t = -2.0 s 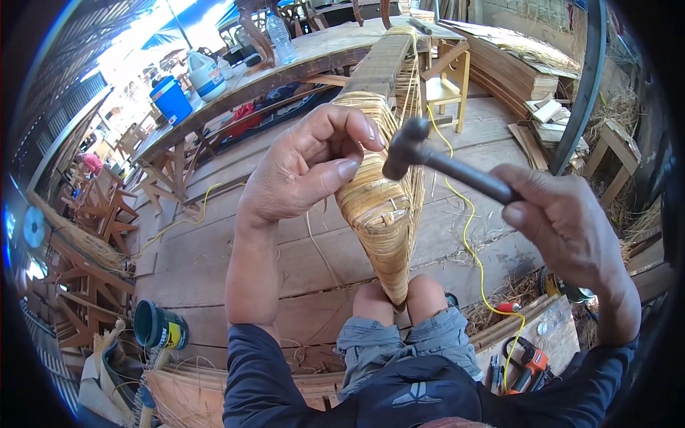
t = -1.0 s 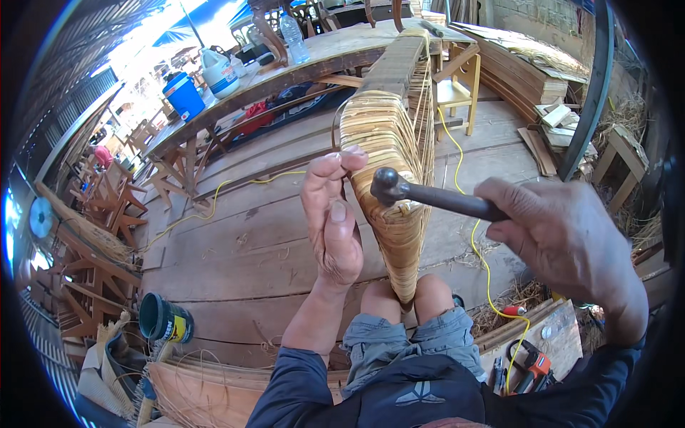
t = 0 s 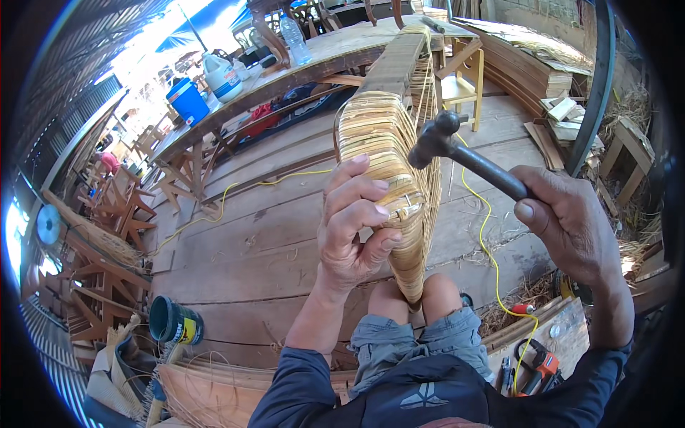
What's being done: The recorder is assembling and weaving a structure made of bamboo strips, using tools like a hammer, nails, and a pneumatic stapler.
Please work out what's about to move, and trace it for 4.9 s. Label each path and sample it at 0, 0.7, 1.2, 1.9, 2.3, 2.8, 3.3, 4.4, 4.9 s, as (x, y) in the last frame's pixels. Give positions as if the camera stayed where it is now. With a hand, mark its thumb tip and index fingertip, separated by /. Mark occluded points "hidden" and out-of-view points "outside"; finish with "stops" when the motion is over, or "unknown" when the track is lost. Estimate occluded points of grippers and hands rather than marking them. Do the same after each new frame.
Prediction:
woven bamboo and wood frame: (394, 150) (398, 140) (399, 142) (396, 137) (402, 161) (414, 162) (441, 165) (412, 203) (398, 197)
ball-peen hammer: (476, 163) (485, 166) (481, 202) (507, 275) (499, 303) (498, 327) hidden (487, 407) (487, 407)
orange pneumatic stapler: (543, 371) (543, 371) (543, 371) (543, 371) (543, 371) (543, 371) (543, 371) (550, 362) (563, 346)
left hand: (407, 246)/(378, 213) (405, 233)/(389, 220) (399, 234)/(383, 221) (370, 269)/(398, 206) (351, 235)/(400, 206) (353, 245)/(390, 204) (406, 281)/(399, 211) (383, 255)/(369, 197) unknown
right hand: (515, 207)/(513, 187) (519, 221)/(513, 182) (511, 235)/(505, 203) (508, 269)/(499, 265) (500, 293)/(493, 293) (497, 324)/(495, 332) (491, 386)/(498, 382) (525, 383)/(545, 383) (541, 373)/(562, 364)

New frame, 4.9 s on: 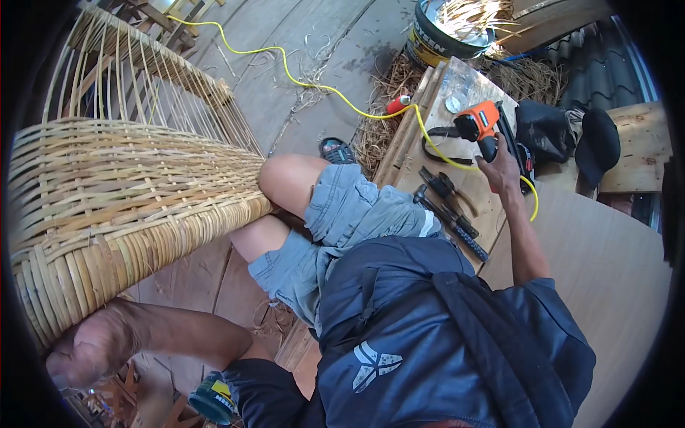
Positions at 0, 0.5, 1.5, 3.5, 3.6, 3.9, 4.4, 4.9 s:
woven bamboo and wood frame: (124, 174) (119, 178) (236, 69) (173, 53) (174, 35) (112, 132) (107, 141) (207, 172)
right hand: (479, 158)/(496, 134) (477, 164)/(494, 138) (474, 120)/(480, 101) (135, 70)/(134, 32) (44, 94)/(75, 40) unknown

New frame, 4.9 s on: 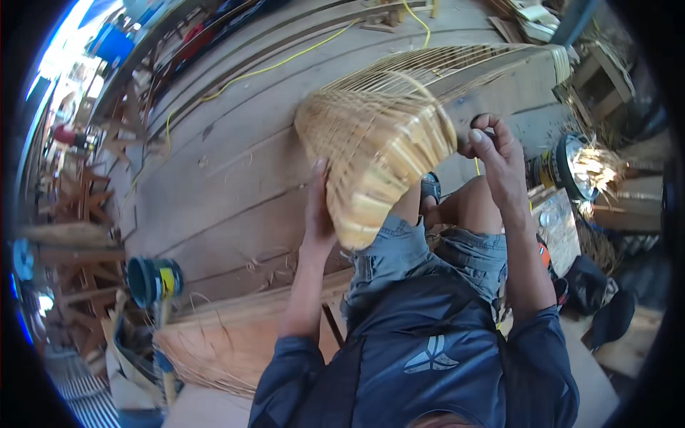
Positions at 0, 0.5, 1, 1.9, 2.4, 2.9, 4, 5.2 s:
woven bamboo and wood frame: (391, 112) (412, 110) (410, 112) (441, 113) (440, 114) (436, 113) (410, 21) (419, 43)
small thin bamboo stick: hidden hidden hidden hidden hidden (548, 222) (481, 80) (486, 96)
left hand: (324, 178)/(345, 161) (383, 191)/(362, 156) (397, 207)/(356, 167) (429, 210)/(397, 171) (424, 211)/(392, 175) (430, 207)/(398, 168) (466, 81)/(419, 22) (474, 87)/(436, 31)
right hand: (474, 132)/(474, 125) (511, 155)/(508, 149) (567, 240)/(565, 239) (557, 222)/(555, 225) (552, 220)/(551, 222) (555, 226)/(552, 228) (503, 104)/(503, 86) (504, 137)/(505, 111)

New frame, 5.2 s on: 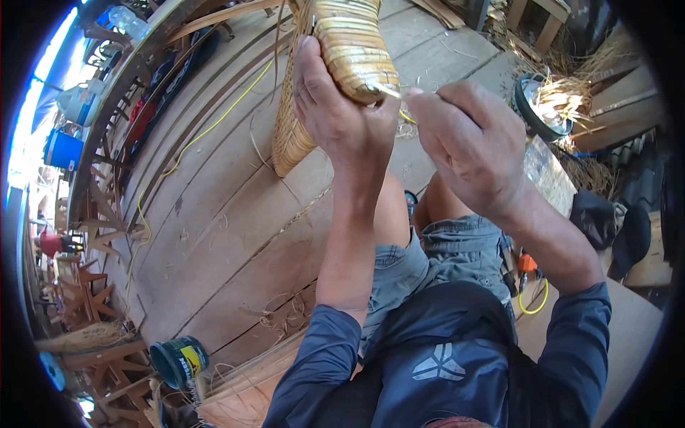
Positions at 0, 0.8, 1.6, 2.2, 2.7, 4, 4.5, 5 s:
woven bamboo and wood frame: (332, 53) (356, 55) (365, 155) (360, 174) (353, 188) hidden hidden hidden
orange pneumatic stapler: (527, 262) (527, 262) (531, 232) (535, 230) (539, 256) (454, 290) (441, 301) (445, 295)
left hand: (386, 82)/(312, 43) (372, 167)/(298, 139) (399, 265)/(352, 199) (368, 239)/(342, 199) (376, 272)/(332, 214) unknown
right hand: (431, 130)/(418, 101) (557, 152)/(555, 148) (538, 228)/(543, 224) (527, 232)/(537, 223) (548, 253)/(549, 241) (480, 267)/(472, 250) (486, 284)/(462, 252) (471, 286)/(459, 251)

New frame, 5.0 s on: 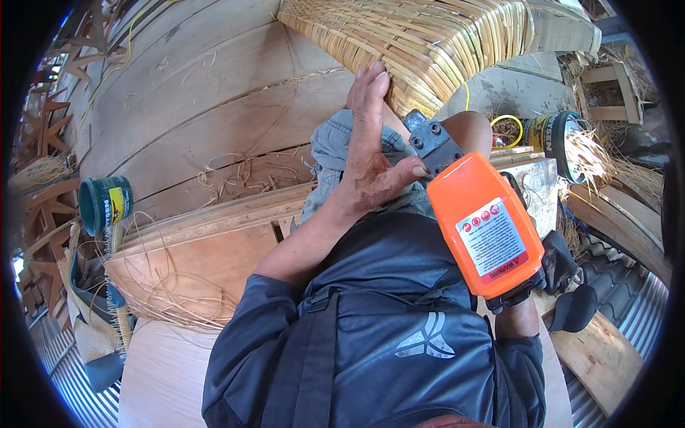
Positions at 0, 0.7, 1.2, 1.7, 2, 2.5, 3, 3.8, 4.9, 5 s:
woven bamboo and wood frame: hidden (428, 20) (433, 33) outside outside hidden hidden hidden (442, 11) (453, 11)
ball-peen hammer: hidden hidden (461, 248) (472, 224) (473, 227) (595, 151) hidden hidden (553, 202) (531, 220)
orange pneumatic stapler: (479, 216) (544, 236) (505, 255) stops
right hand: (479, 229)/(477, 187) (521, 255)/(531, 239) (477, 267)/(497, 268) (468, 228)/(470, 225) (465, 227)/(464, 224) (564, 153)/(560, 121) (501, 42)/(502, 24) (508, 20)/(510, 10) (531, 210)/(531, 212) (513, 232)/(515, 235)

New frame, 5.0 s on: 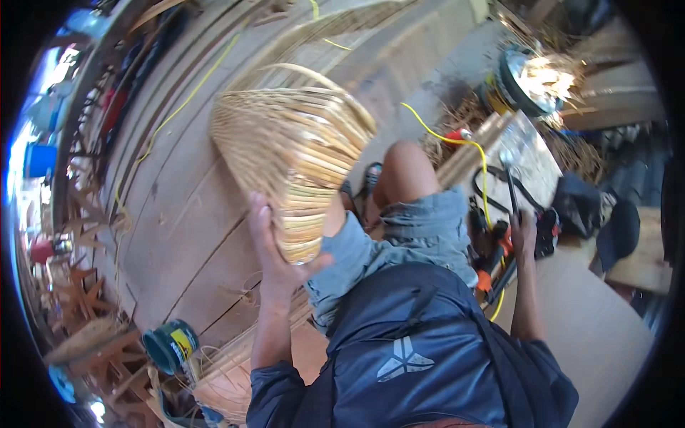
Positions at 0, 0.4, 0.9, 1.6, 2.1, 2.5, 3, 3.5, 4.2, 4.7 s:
woven bamboo and wood frame: (300, 112) (310, 107) (321, 112) (324, 105) (393, 22) outside (184, 57) (74, 39) (289, 146) (309, 119)
ball-peen hammer: (514, 203) (517, 225) (517, 219) (595, 238) stops
left hand: (328, 258)/(262, 210) (303, 262)/(267, 214) (333, 249)/(306, 217) (319, 230)/(328, 209) (305, 199)/(210, 120) unknown
right hand: (512, 213)/(517, 213) (515, 224)/(519, 220) (520, 216)/(524, 208) (451, 126)/(440, 135) (538, 62)/(516, 48) (365, 122)/(362, 91) (290, 182)/(303, 132) (380, 41)/(371, 30) (467, 135)/(433, 138) (443, 94)/(420, 88)

